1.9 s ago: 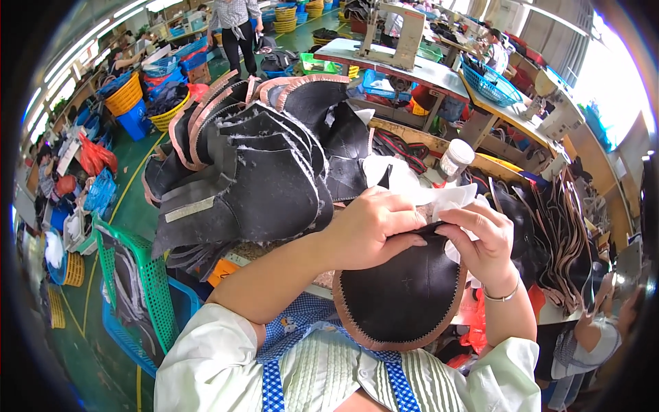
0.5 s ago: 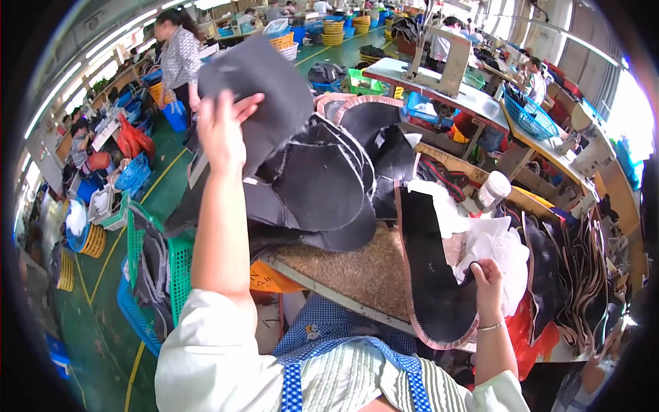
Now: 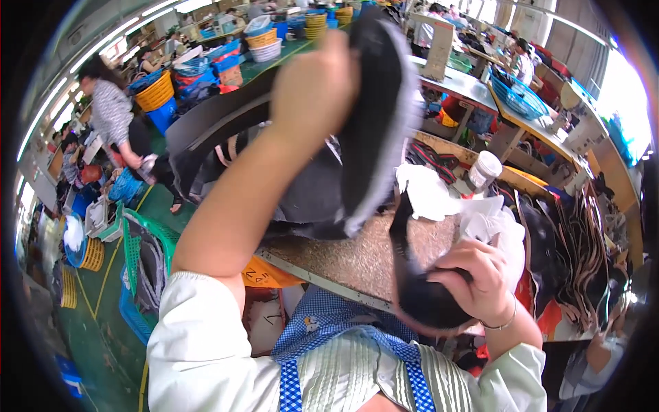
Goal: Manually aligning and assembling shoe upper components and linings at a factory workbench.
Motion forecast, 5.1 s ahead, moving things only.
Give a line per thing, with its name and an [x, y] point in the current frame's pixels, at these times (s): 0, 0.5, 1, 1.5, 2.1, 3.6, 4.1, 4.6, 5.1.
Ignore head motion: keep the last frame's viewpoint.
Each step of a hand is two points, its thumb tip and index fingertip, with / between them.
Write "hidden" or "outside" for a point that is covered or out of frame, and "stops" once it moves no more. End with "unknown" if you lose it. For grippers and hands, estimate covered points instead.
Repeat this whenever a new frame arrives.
black leather shoe upper with pink edging: [427, 288] [426, 309] [408, 307] [407, 312] [398, 298] [402, 297] [408, 296] [417, 297] [404, 280]
dark fur-backed shoe lining: [355, 118] [381, 187] [377, 204] [380, 220] [409, 259] [409, 253] [410, 253] [411, 246] [406, 223]
left hand: [345, 53]/[330, 50] [451, 239]/[451, 238] [438, 256]/[436, 256] [425, 256]/[420, 270] [396, 277]/[399, 254] [401, 274]/[400, 256] [401, 273]/[401, 251] [405, 266]/[408, 227] [400, 244]/[376, 233]
right hand: [431, 274]/[441, 262] [476, 237]/[478, 226] [467, 253]/[474, 247] [476, 263]/[485, 260] [492, 245]/[496, 246] [430, 273]/[441, 264] [433, 272]/[449, 264] [426, 272]/[433, 263] [432, 262]/[444, 259]

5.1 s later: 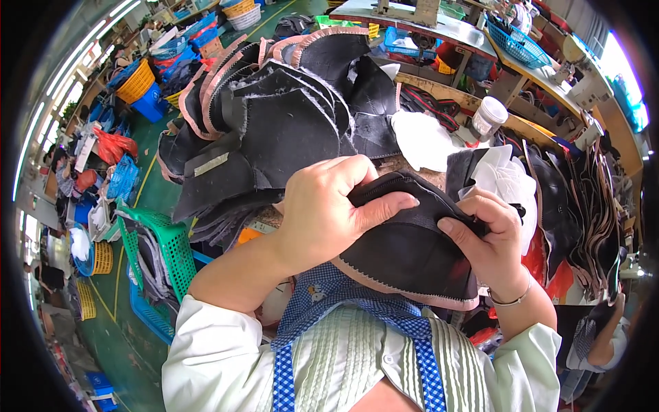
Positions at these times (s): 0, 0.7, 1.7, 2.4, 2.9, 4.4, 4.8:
black leather shoe upper with pink edging: [407, 247] [389, 245] [394, 273] [380, 275] [397, 279] [428, 288] [432, 285]
dark fur-backed shoe lining: [407, 177] [424, 209] [427, 190] [441, 193] [430, 205] [445, 181] [452, 185]
left hand: [400, 204]/[370, 192] [369, 196]/[391, 188] [393, 241]/[395, 214] [369, 250]/[375, 222] [386, 255]/[397, 222] [437, 225]/[433, 196] [411, 184]/[411, 167]
right hand: [439, 224]/[454, 221] [443, 247]/[439, 219] [457, 222]/[460, 169] [467, 225]/[480, 215] [458, 228]/[483, 224] [451, 226]/[486, 224] [470, 249]/[470, 218]

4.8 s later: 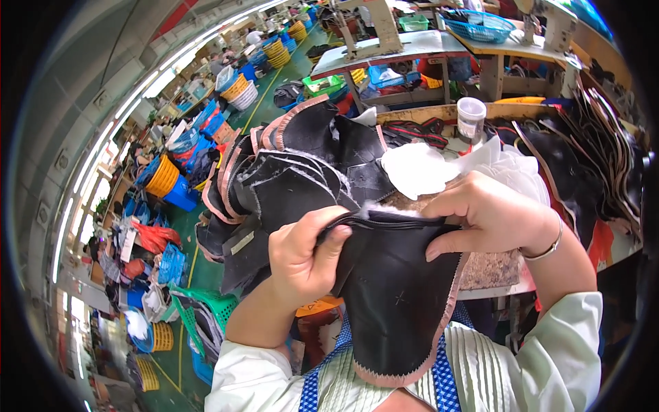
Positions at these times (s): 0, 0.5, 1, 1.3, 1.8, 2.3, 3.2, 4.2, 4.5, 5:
black leather shoe upper with pink edging: [396, 299] [407, 288] [377, 302] [354, 300] [376, 280] [372, 250] [430, 235] [403, 265] [403, 266] [408, 259]
dark fur-backed shoe lining: [391, 213] [378, 224] [373, 220] [377, 202] [389, 199] [411, 223] [431, 276] [428, 257] [426, 258] [413, 267]
left hand: [348, 226]/[345, 214] [312, 236]/[312, 231] [351, 228]/[344, 217] [389, 204]/[356, 224] [372, 264]/[368, 248] [367, 269]/[376, 244] [414, 280]/[416, 276] [414, 259]/[400, 254] [406, 257]/[394, 253] [420, 303]/[417, 269]
right hand: [434, 260]/[430, 232] [437, 247]/[445, 226] [410, 272]/[401, 242] [401, 255]/[398, 228] [414, 216]/[404, 204] [459, 276]/[453, 264] [472, 267]/[501, 242] [467, 245]/[482, 221] [453, 252]/[454, 225] [418, 232]/[434, 200]

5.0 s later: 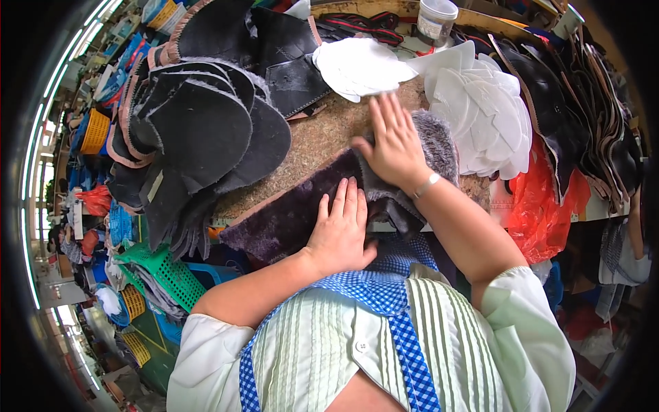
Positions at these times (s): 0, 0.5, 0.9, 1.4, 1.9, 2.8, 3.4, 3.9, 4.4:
black leather shoe upper with pink edging: [345, 191] [370, 194] [359, 178] [487, 100] [538, 91] [546, 98] stops
dark fur-backed shoe lining: [355, 191] [412, 149] hidden hidden hidden hidden hidden hidden hidden
black leather shoe upper with pink edging: [216, 31] [216, 31] [216, 31] [216, 31] [216, 31] outside [249, 166] [346, 180] [341, 187]
white oval heel stiffener: hidden hidden hidden hidden hidden hidden hidden [487, 109] [453, 144]
left hand: [367, 236]/[360, 193] [333, 212]/[333, 207] [309, 188]/[300, 173] [273, 174]/[257, 156] [327, 203]/[322, 187] outside [123, 130]/[106, 114] [334, 227]/[329, 196] [346, 242]/[339, 200]
right hand: [360, 145]/[380, 105] [510, 228]/[487, 154] [421, 165]/[414, 162] [548, 98]/[541, 79] [540, 128]/[533, 120] [423, 141]/[432, 123] [411, 186]/[405, 161] [490, 121]/[506, 99] [467, 155]/[468, 145]

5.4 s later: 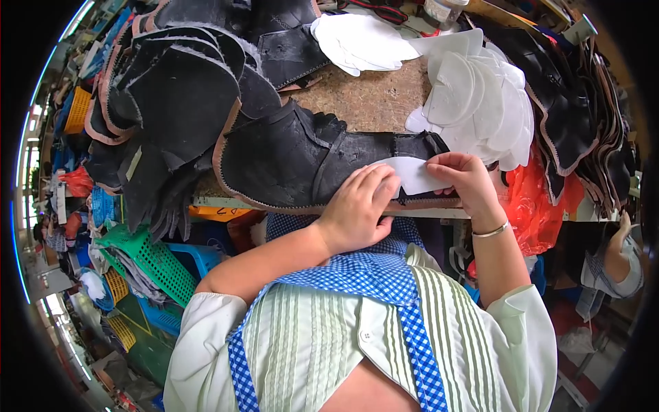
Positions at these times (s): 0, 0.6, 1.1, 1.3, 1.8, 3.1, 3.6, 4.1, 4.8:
black leather shoe upper with pink edging: [329, 167] [333, 165] [329, 167] [329, 170] [333, 172] [334, 183] [334, 183] [334, 183] [334, 164]
white oval heel stiffener: [410, 175] [405, 167] [401, 178] [403, 179] [416, 193] [400, 189] [400, 189] [400, 189] [402, 155]
white curved toe stiffener: hidden hidden hidden hidden hidden [423, 7] [401, 40] [505, 57] [536, 112]
white curved toe stiffener: hidden hidden hidden hidden hidden outside [379, 59] [331, 63] [323, 73]
left hand: [392, 213]/[400, 180] [403, 179]/[393, 165] [386, 201]/[389, 189] [387, 205]/[391, 191] [388, 202]/[393, 182] [379, 106]/[360, 76] [343, 62]/[375, 65] [328, 65]/[305, 42] [356, 211]/[363, 172]
right hand: [429, 169]/[428, 166] [411, 193]/[419, 171] [414, 204]/[413, 195] [412, 212]/[406, 200] [435, 164]/[431, 138] [437, 23]/[434, 25] [379, 106]/[379, 100] [529, 91]/[534, 76] [552, 143]/[543, 124]

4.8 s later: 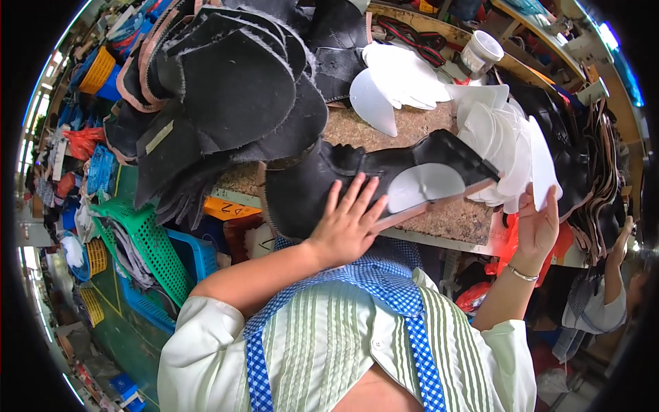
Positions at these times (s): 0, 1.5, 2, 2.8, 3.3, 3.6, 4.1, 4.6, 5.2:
black leather shoe upper with pink edging: [366, 185] [396, 161] [418, 223] [497, 269] [484, 203] [416, 224] [372, 212] [377, 214] [350, 218]
white oval heel stiffener: [424, 187] [460, 146] hidden hidden hidden hidden hidden hidden hidden
white curved toe stiffener: [543, 165] [354, 205] hidden hidden hidden hidden hidden hidden hidden
dark fur-backed shoe lining: [221, 103] [221, 103] [221, 103] [221, 103] [221, 103] [221, 103] [204, 105] [199, 43] [308, 140]
left hand: [374, 232]/[388, 198] [339, 186]/[323, 162] [419, 175]/[419, 90] [508, 172]/[535, 130] [375, 146]/[392, 132] [350, 170]/[354, 155] [229, 118]/[230, 103] [214, 119]/[208, 72] [235, 133]/[211, 106]
right hand: [553, 192]/[547, 176] [391, 194]/[390, 180] [439, 173]/[433, 138] [542, 154]/[561, 136] [565, 164]/[579, 136] [523, 177]/[517, 165] [439, 162]/[445, 148] [429, 179]/[428, 165] [378, 206]/[389, 182]

